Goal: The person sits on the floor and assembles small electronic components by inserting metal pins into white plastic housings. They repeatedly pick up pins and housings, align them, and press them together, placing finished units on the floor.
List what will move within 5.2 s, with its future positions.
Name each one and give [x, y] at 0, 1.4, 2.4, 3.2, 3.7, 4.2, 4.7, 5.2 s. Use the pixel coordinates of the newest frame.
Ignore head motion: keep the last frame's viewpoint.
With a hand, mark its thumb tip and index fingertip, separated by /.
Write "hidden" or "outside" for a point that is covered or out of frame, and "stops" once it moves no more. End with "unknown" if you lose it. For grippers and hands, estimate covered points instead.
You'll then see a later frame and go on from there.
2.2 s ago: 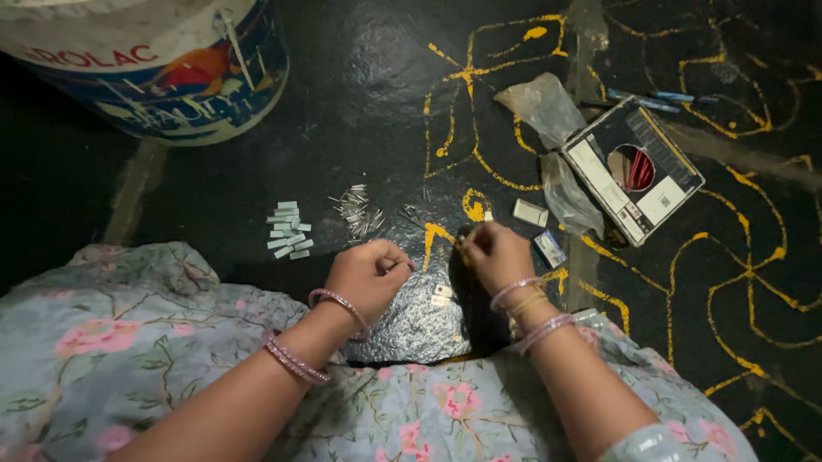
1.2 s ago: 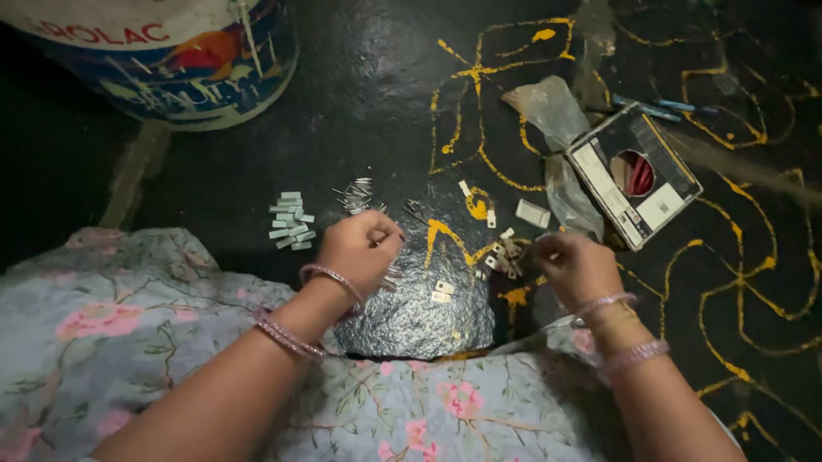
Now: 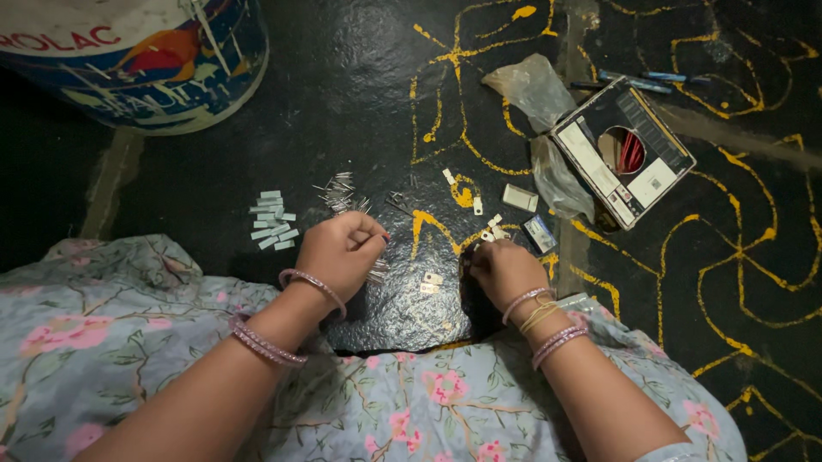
right hand: [475, 270]/[479, 265] [427, 257]/[412, 241] [428, 254]/[418, 232] [428, 261]/[406, 232] [507, 241]/[501, 229] [481, 246]/[489, 238] [485, 228]/[483, 228] [496, 212]/[488, 214]

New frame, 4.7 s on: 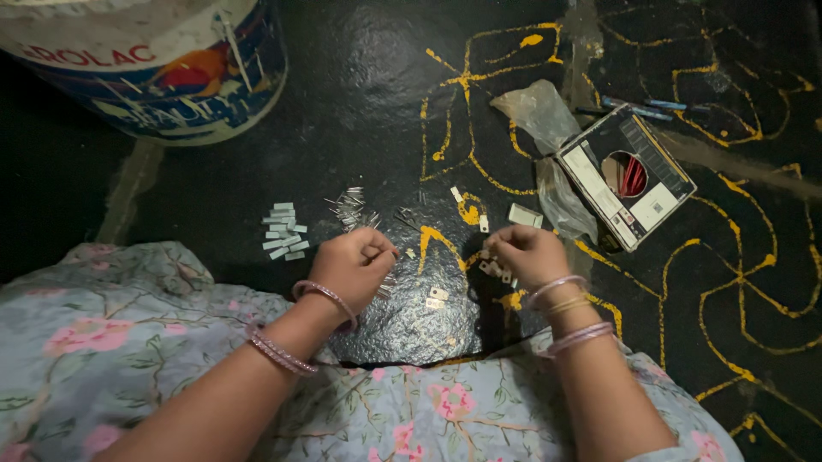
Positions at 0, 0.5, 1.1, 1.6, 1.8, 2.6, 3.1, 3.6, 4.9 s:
white plastic tab with hole: [487, 250] [486, 235] [510, 215] [457, 200] stops
left hand: [390, 255]/[391, 254] [391, 257]/[392, 254] [390, 257]/[391, 256] [388, 255]/[389, 253] [386, 255]/[389, 252] [388, 256]/[387, 253] [392, 257]/[391, 254] [389, 256]/[390, 254] [412, 272]/[418, 259]
right hand: [492, 244]/[490, 244] [504, 228]/[495, 231] [516, 215]/[514, 209] [458, 198]/[463, 192] [468, 199]/[475, 189] [534, 274]/[538, 262] [515, 287]/[517, 269] [525, 275]/[520, 265] [431, 276]/[424, 265]

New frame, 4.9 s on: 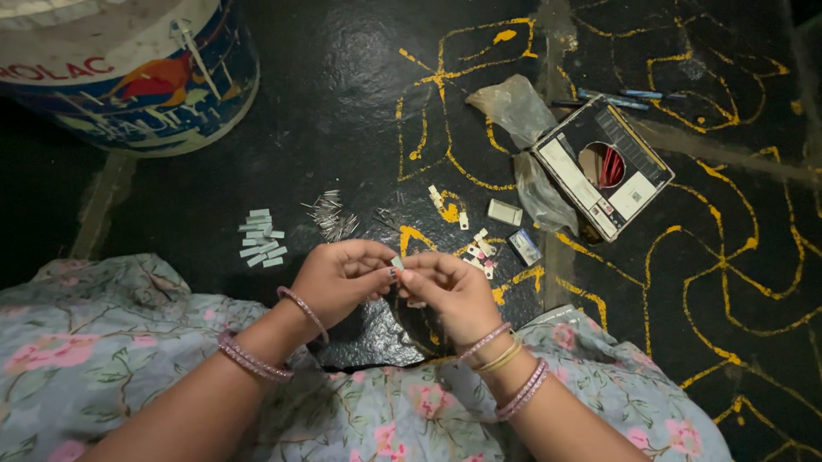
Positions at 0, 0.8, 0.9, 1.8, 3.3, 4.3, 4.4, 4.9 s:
left hand: [390, 273]/[396, 259] [386, 268]/[390, 262] [385, 267]/[391, 262] [272, 228]/[277, 222] [323, 257]/[326, 250] [330, 270]/[328, 253] stops
right hand: [408, 275]/[402, 265] [409, 276]/[404, 265] [408, 277]/[403, 266] [471, 249]/[469, 239] [473, 274]/[475, 264] [494, 230]/[489, 227] [495, 227]/[490, 224] [490, 223]/[484, 217]

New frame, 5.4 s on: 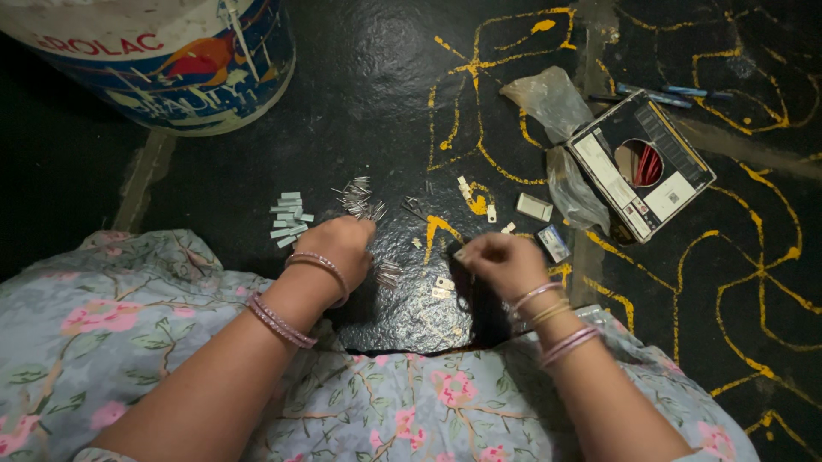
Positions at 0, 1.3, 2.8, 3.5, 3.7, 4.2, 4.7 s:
white plastic tab with hole: [461, 255] [448, 276] stops
white plastic tab with hole: hidden [510, 231] [509, 226] [503, 226] [473, 251] [450, 272] [454, 269]
left hand: [361, 252]/[364, 240] [363, 253]/[366, 242] [369, 260]/[367, 244] [369, 258]/[368, 246] [371, 260]/[369, 246] [369, 257]/[371, 247] [376, 262]/[374, 253]
right hand: [468, 259]/[467, 255] [518, 241]/[515, 232] [512, 226]/[515, 223] [515, 226]/[512, 217] [481, 249]/[479, 239] [457, 274]/[456, 267] [460, 272]/[460, 268]

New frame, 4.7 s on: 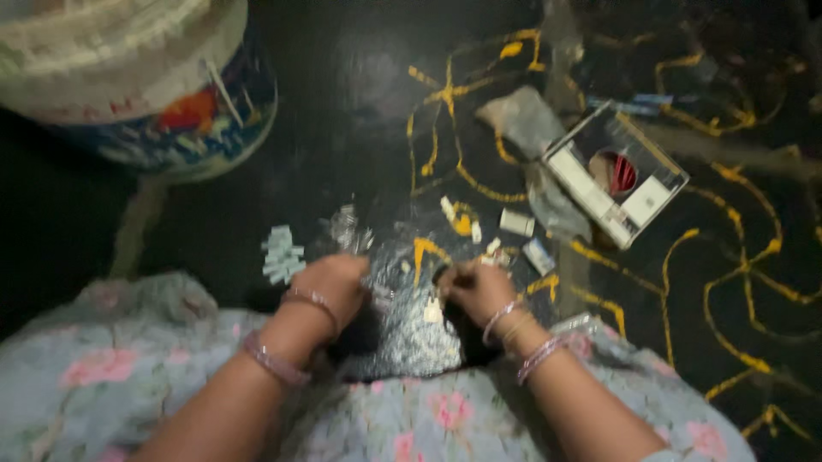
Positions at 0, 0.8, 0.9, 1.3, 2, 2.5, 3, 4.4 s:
white plastic tab with hole: [477, 232] [477, 232] [477, 232] [477, 232] [477, 232] [471, 234] hidden [460, 248]
left hand: [361, 290]/[359, 282] [359, 288]/[361, 279] [356, 287]/[361, 278] [357, 287]/[361, 277] [353, 290]/[357, 280] [353, 291]/[357, 280] [351, 292]/[355, 280] [382, 302]/[377, 291]
right hand: [445, 292]/[444, 289] [456, 283]/[455, 279] [459, 280]/[459, 274] [444, 289]/[445, 283] [513, 244]/[512, 237] [477, 267]/[461, 242] [464, 270]/[464, 258] [464, 256]/[463, 240]

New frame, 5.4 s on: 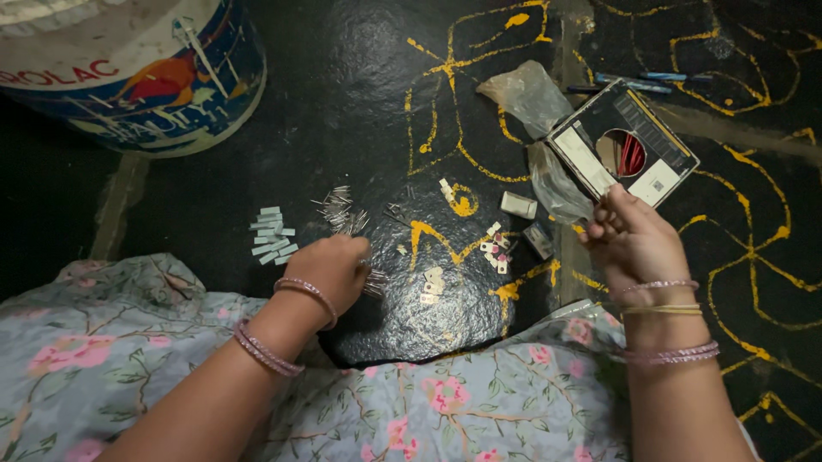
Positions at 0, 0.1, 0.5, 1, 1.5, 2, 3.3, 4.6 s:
white plastic tab with hole: [608, 189] [605, 189] [520, 206] [448, 236] [426, 274] [425, 275] [425, 275] hidden
left hand: [364, 268]/[357, 262] [364, 268]/[357, 262] [363, 270]/[357, 261] [359, 270]/[355, 262] [357, 271]/[354, 262] [358, 272]/[354, 263] [356, 272]/[355, 263] [406, 289]/[406, 278]
right hand: [618, 186]/[609, 201] [608, 190]/[601, 199] [532, 212]/[529, 203] [458, 241]/[457, 234] [440, 275]/[439, 269] [435, 286]/[435, 282] [513, 256]/[514, 247] [477, 297]/[488, 293]

